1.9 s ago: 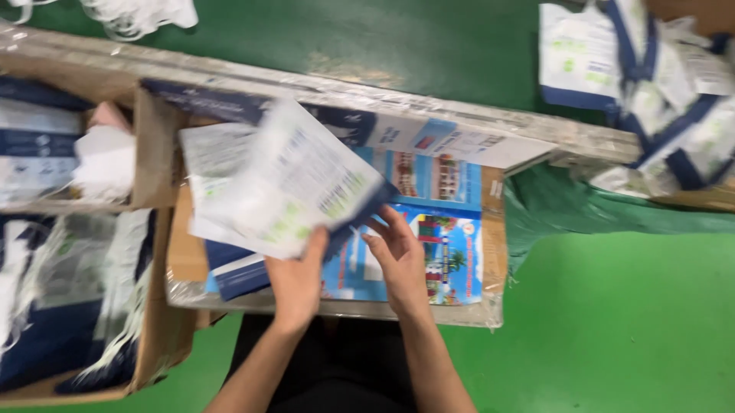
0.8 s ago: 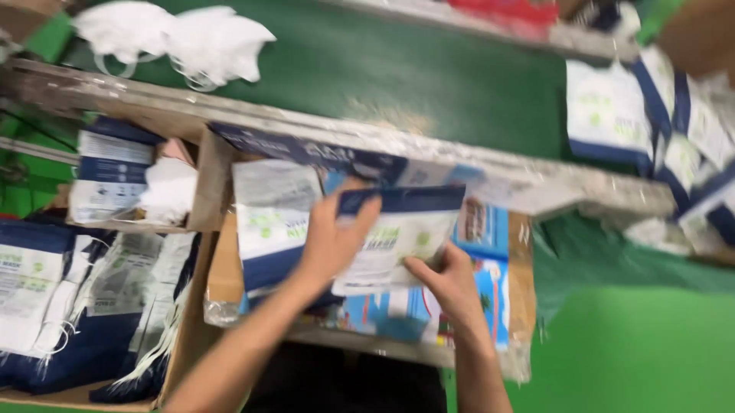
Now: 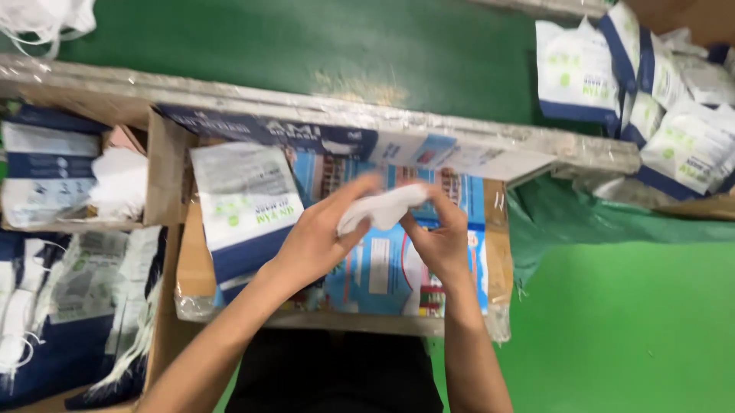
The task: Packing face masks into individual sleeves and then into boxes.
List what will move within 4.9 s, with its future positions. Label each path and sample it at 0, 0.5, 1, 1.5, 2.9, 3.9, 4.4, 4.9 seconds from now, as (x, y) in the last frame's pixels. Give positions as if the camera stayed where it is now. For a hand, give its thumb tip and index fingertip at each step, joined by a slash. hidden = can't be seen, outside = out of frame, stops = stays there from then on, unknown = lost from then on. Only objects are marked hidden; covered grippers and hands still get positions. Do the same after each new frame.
stack of white face masks: (382, 208) (389, 259) (368, 246) (294, 273) hidden hidden hidden hidden
white and navy mask sleeve: (247, 206) (247, 206) (247, 206) (240, 217) (309, 232) (365, 297) (464, 190) hidden
stack of white face masks: (46, 16) (46, 16) (46, 16) (46, 16) (46, 16) (46, 16) (46, 16) (338, 141)
left hand: (365, 227)/(378, 191) (378, 285)/(381, 223) (347, 262)/(345, 221) (263, 257)/(263, 249) (312, 268)/(317, 252) (318, 291)/(309, 298) (297, 111)/(259, 52) (326, 151)/(338, 117)
right hand: (399, 214)/(417, 180) (371, 274)/(406, 214) (404, 252)/(404, 233) (311, 255)/(315, 233) (356, 267)/(354, 257) (417, 266)/(419, 262) (473, 223)/(470, 214) (441, 213)/(476, 171)

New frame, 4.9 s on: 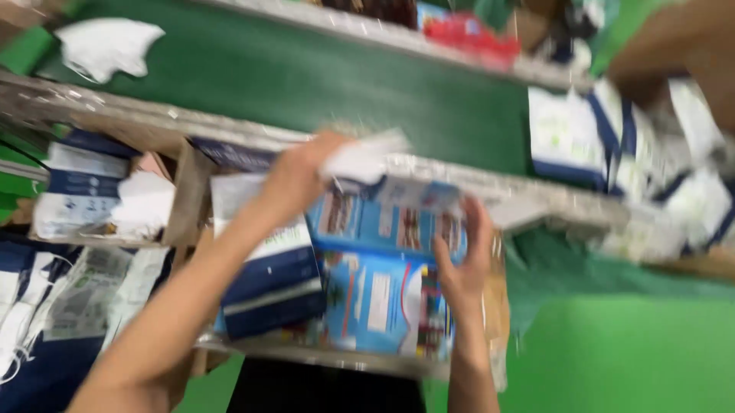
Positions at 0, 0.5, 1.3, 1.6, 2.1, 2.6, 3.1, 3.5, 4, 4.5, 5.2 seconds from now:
stack of white face masks: (362, 157) (389, 279) (340, 278) (299, 287) (333, 294) (339, 314) hidden hidden hidden hidden hidden
white and navy mask sleeve: (266, 241) (266, 241) (247, 226) (251, 228) (298, 239) (317, 231) (361, 228) (281, 221) (328, 327) (355, 294) hidden
stack of white face masks: (107, 46) (107, 46) (107, 46) (107, 46) (107, 46) (107, 46) (107, 46) (107, 46) (107, 46) (178, 48) (231, 49)
left hand: (338, 171)/(353, 141) (372, 298)/(378, 235) (253, 263)/(255, 255) (276, 278)/(277, 267) (301, 266)/(301, 254) (322, 273)/(315, 255) (363, 299)/(359, 276) (303, 277)/(314, 266) (308, 308)/(295, 294) (334, 281)/(327, 276) (229, 60)/(229, 55)
right hand: (439, 237)/(473, 200) (380, 292)/(397, 246) (361, 260)/(357, 243) (316, 266)/(320, 237) (351, 271)/(355, 265) (352, 277)/(362, 254) (386, 268)/(379, 255) (357, 278)/(346, 257) (390, 278)/(384, 273) (392, 279)/(393, 275) (443, 250)/(439, 232)

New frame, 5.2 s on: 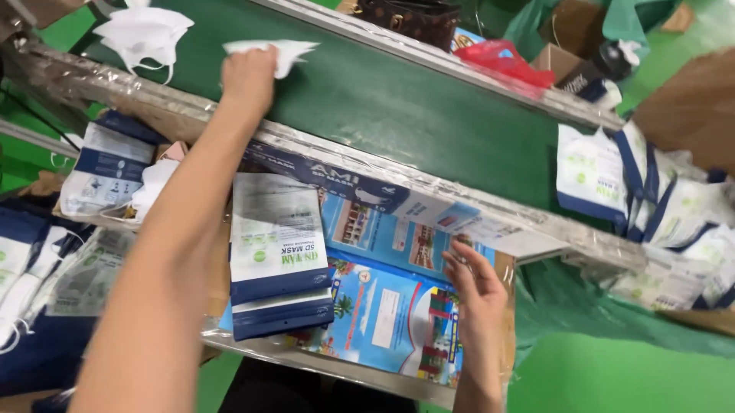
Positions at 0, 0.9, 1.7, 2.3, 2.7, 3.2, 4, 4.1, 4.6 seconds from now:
stack of white face masks: (273, 55) (408, 298) (312, 306) (344, 326) (333, 333) hidden hidden hidden hidden
white and navy mask sleeve: (278, 235) (278, 235) (280, 232) (355, 237) (320, 257) (362, 272) (365, 336) (373, 329) (421, 262)
left hand: (271, 65)/(270, 61) (390, 311)/(406, 258) (287, 286)/(290, 276) (321, 305)/(305, 284) (325, 287)/(324, 274) (358, 306)/(358, 291) (331, 318)/(325, 309) (334, 319)/(327, 315) (358, 184)/(338, 153)
right hand: (468, 268)/(465, 249) (389, 321)/(434, 265) (330, 287)/(335, 267) (377, 286)/(385, 267) (359, 304)/(360, 287) (371, 301)/(376, 285) (413, 312)/(414, 300) (422, 308)/(424, 299) (438, 287)/(440, 271)

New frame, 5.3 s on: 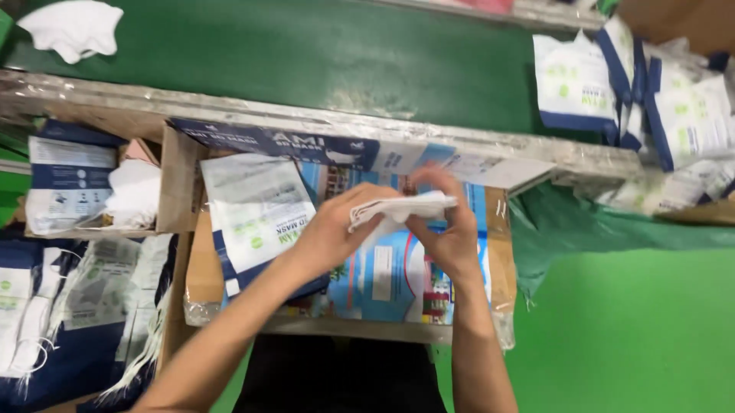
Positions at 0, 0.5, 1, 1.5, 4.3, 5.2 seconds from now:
stack of white face masks: (400, 210) (407, 254) (388, 257) (289, 288) hidden hidden
white and navy mask sleeve: (262, 218) (262, 218) (262, 218) (264, 217) (492, 256) outside
left hand: (380, 227)/(384, 191) (387, 276)/(392, 211) (316, 260)/(322, 234) (279, 275)/(280, 261) unknown
right hand: (403, 218)/(420, 177) (391, 269)/(428, 213) (413, 253)/(416, 236) (319, 260)/(329, 234) (442, 251)/(440, 236) (573, 155)/(566, 148)

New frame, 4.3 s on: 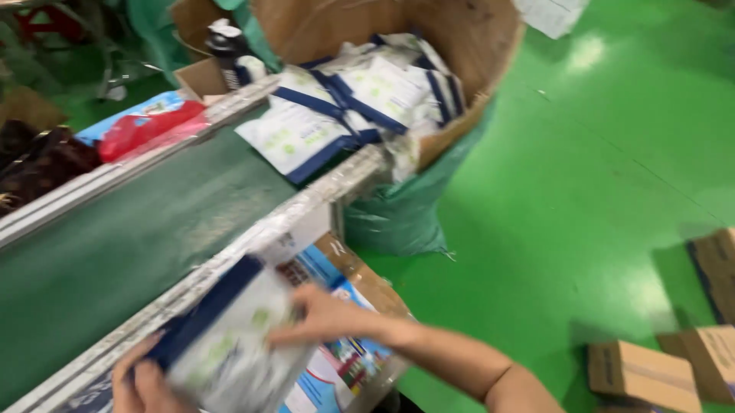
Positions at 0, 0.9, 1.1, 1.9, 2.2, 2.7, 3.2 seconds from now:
white and navy mask sleeve: (224, 342) (347, 68) (347, 68) hidden hidden hidden hidden
stack of white face masks: outside outside outside outside outside (209, 289) (293, 344)
right hand: (274, 326)/(268, 315) (338, 142)/(333, 141) (352, 100)/(349, 88) (370, 212)/(361, 203) (356, 266)/(340, 261) (254, 319)/(233, 275) (297, 350)/(273, 306)

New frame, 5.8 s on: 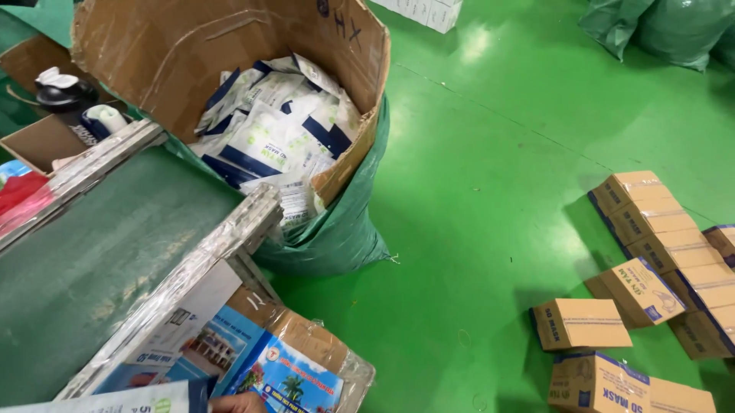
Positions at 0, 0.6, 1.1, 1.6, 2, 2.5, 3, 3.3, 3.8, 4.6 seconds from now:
white and navy mask sleeve: hidden outside outside outside (67, 251) stops

